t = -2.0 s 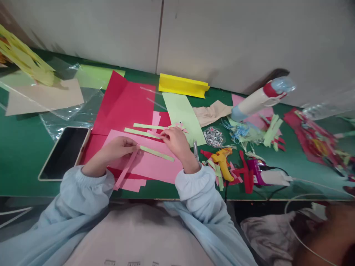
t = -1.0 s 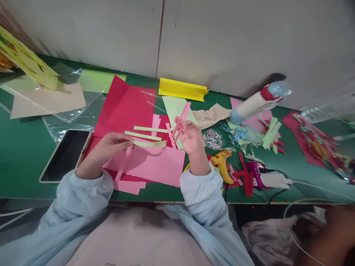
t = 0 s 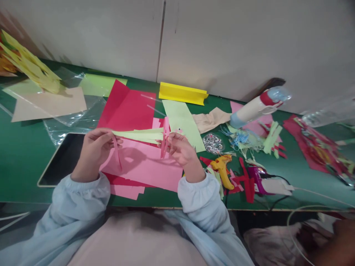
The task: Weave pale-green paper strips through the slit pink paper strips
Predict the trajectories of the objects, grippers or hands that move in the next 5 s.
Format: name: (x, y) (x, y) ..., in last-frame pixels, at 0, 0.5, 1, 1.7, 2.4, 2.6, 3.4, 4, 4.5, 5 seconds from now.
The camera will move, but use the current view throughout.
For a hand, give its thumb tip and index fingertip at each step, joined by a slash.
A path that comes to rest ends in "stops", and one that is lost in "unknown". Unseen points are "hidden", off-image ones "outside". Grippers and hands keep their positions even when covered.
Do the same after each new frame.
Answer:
pale-green and pink paper weave: (130, 135) (130, 134) (130, 136) (129, 135) (136, 135) (138, 131) (142, 133) (146, 136) (147, 139) (149, 141)
folded pink paper strip: (165, 137) (166, 136) (165, 141) (167, 143) (156, 146) (154, 147) (148, 153) (146, 155) (147, 158) (144, 160)
left hand: (116, 133)/(111, 135) (117, 133)/(113, 135) (117, 134)/(112, 136) (116, 137)/(111, 140) (125, 136)/(124, 137) (130, 134)/(129, 135) (135, 137)/(136, 139) (137, 138)/(138, 140) (142, 141)/(143, 145) (141, 140)/(142, 145)
right hand: (168, 139)/(171, 140) (169, 137)/(170, 139) (166, 140)/(168, 140) (165, 139)/(166, 139) (155, 143)/(157, 141) (151, 144)/(153, 142) (144, 149)/(145, 146) (141, 149)/(146, 146) (141, 149)/(143, 152) (139, 151)/(143, 156)

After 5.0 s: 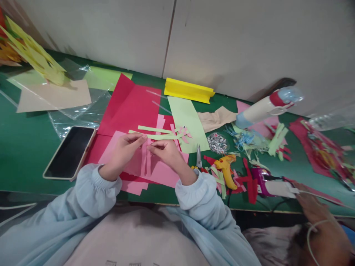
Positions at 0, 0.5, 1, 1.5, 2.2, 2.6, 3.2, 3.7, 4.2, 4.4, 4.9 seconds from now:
folded pink paper strip: (149, 157) (155, 157) (157, 161) (157, 159) (158, 160) (159, 158) (158, 158) stops
left hand: (147, 137)/(147, 141) (150, 139)/(151, 141) (152, 140)/(151, 144) (153, 141)/(151, 141) (152, 141)/(152, 140) (152, 141)/(152, 140) (151, 140)/(149, 143) (151, 140)/(149, 142) (151, 141)/(149, 142) (151, 141)/(150, 143) (149, 139)/(148, 141)
right hand: (144, 147)/(148, 152) (149, 142)/(149, 140) (148, 144)/(149, 145) (151, 141)/(150, 139) (146, 152)/(148, 144) (153, 140)/(153, 138) (156, 137)/(159, 137) (152, 141)/(153, 135) (152, 140)/(153, 135) (153, 141)/(153, 135) (150, 144)/(151, 141)

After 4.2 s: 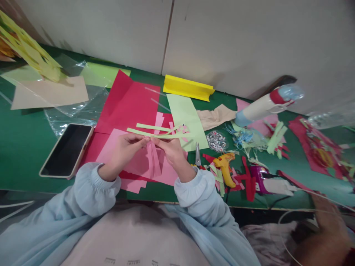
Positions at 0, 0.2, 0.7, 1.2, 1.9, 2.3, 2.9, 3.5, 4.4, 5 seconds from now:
pale-green and pink paper weave: (155, 137) (155, 137) (153, 136) (153, 136) (153, 136) (140, 127) (149, 149) (150, 147) (149, 146) (148, 142)
folded pink paper strip: (156, 157) (156, 157) (154, 156) (154, 157) (153, 159) (143, 148) (135, 168) (137, 167) (137, 167) (140, 164)
left hand: (149, 139)/(148, 140) (149, 139)/(148, 141) (148, 136)/(147, 139) (148, 137)/(147, 139) (149, 138)/(147, 140) (134, 127)/(131, 130) (145, 144)/(142, 146) (149, 143)/(146, 147) (149, 141)/(147, 146) (148, 139)/(144, 142)
right hand: (150, 138)/(152, 133) (151, 139)/(152, 133) (148, 142)/(149, 139) (148, 142)/(149, 140) (146, 143)/(148, 141) (146, 151)/(145, 149) (175, 134)/(173, 133) (173, 137)/(175, 134) (169, 133)/(165, 133) (171, 135)/(163, 137)

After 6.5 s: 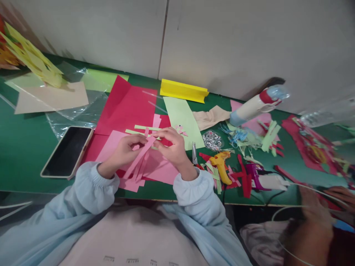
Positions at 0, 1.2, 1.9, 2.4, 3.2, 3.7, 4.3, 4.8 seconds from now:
pale-green and pink paper weave: (148, 144) (142, 132) (141, 135) (144, 137) (148, 138) (147, 141) stops
folded pink paper strip: (141, 166) (137, 153) (136, 153) (136, 158) (141, 163) (144, 163) (146, 159) (148, 160)
folded pink paper strip: (141, 155) (170, 148) (175, 144) (174, 147) (154, 164) (154, 157) stops
left hand: (150, 147)/(150, 146) (134, 133)/(130, 133) (135, 135)/(129, 135) (137, 137)/(134, 137) (147, 141)/(144, 142) (147, 138)/(142, 143) stops
right hand: (151, 139)/(150, 138) (172, 134)/(173, 133) (177, 129)/(178, 128) (174, 133)/(174, 132) (153, 139)/(153, 139) (153, 139)/(151, 132) (146, 142)/(152, 151) (146, 143)/(156, 153)

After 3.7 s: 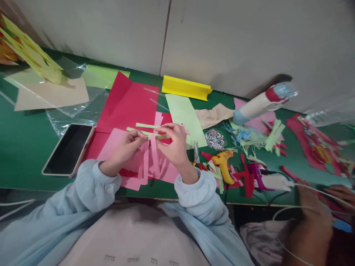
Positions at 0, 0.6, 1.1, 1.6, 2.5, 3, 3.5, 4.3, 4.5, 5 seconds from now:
pale-green and pink paper weave: (149, 139) (150, 138) (150, 139) (149, 138) (149, 138) (150, 139) (151, 140) (151, 140) (149, 141) (147, 165)
folded pink paper strip: (145, 162) (148, 157) (150, 158) (149, 158) (146, 155) (148, 156) (149, 157) (150, 159) (144, 160) (132, 176)
folded pink paper strip: (155, 155) (154, 151) (155, 153) (153, 153) (151, 153) (153, 154) (154, 156) (154, 158) (149, 159) (136, 179)
left hand: (149, 136)/(143, 141) (146, 135)/(142, 138) (147, 137)/(144, 139) (144, 135)/(142, 138) (142, 134)/(140, 137) (145, 135)/(143, 139) (146, 135)/(145, 138) (148, 138)/(147, 139) (146, 137)/(143, 142) (148, 161)/(145, 162)
right hand: (155, 137)/(153, 131) (148, 140)/(153, 149) (148, 141)/(158, 151) (147, 142)/(156, 147) (145, 145)/(150, 151) (149, 136)/(152, 138) (149, 137)/(152, 139) (147, 141)/(148, 138) (146, 146)/(147, 142) (162, 135)/(162, 134)

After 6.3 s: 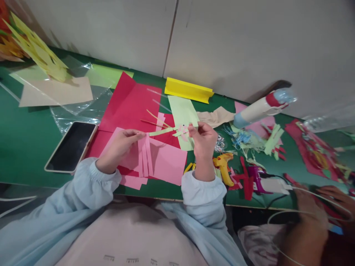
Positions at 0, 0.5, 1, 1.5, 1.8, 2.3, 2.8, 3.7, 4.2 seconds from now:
folded pink paper strip: (145, 157) (144, 164) (144, 163) (145, 169) (145, 172) (146, 172) stops
folded pink paper strip: (150, 156) (150, 163) (149, 162) (149, 165) stops
pair of folded pale-green strips: (169, 126) (168, 127) (171, 134) (178, 141) (170, 142) (167, 135) (165, 133) stops
left hand: (146, 135)/(144, 136) (149, 141)/(146, 144) (141, 135)/(138, 133) (142, 160)/(148, 154) (148, 165)/(156, 155) (148, 165)/(154, 155) (145, 166)/(150, 157) (147, 172)/(153, 160) (146, 171)/(149, 158)
right hand: (188, 124)/(190, 128) (185, 133)/(179, 140) (180, 145)/(176, 152) (207, 147)/(202, 161) (170, 158)/(177, 166) (162, 141)/(161, 138) (161, 147)/(162, 145) (158, 142)/(160, 140) (158, 141)/(161, 140)

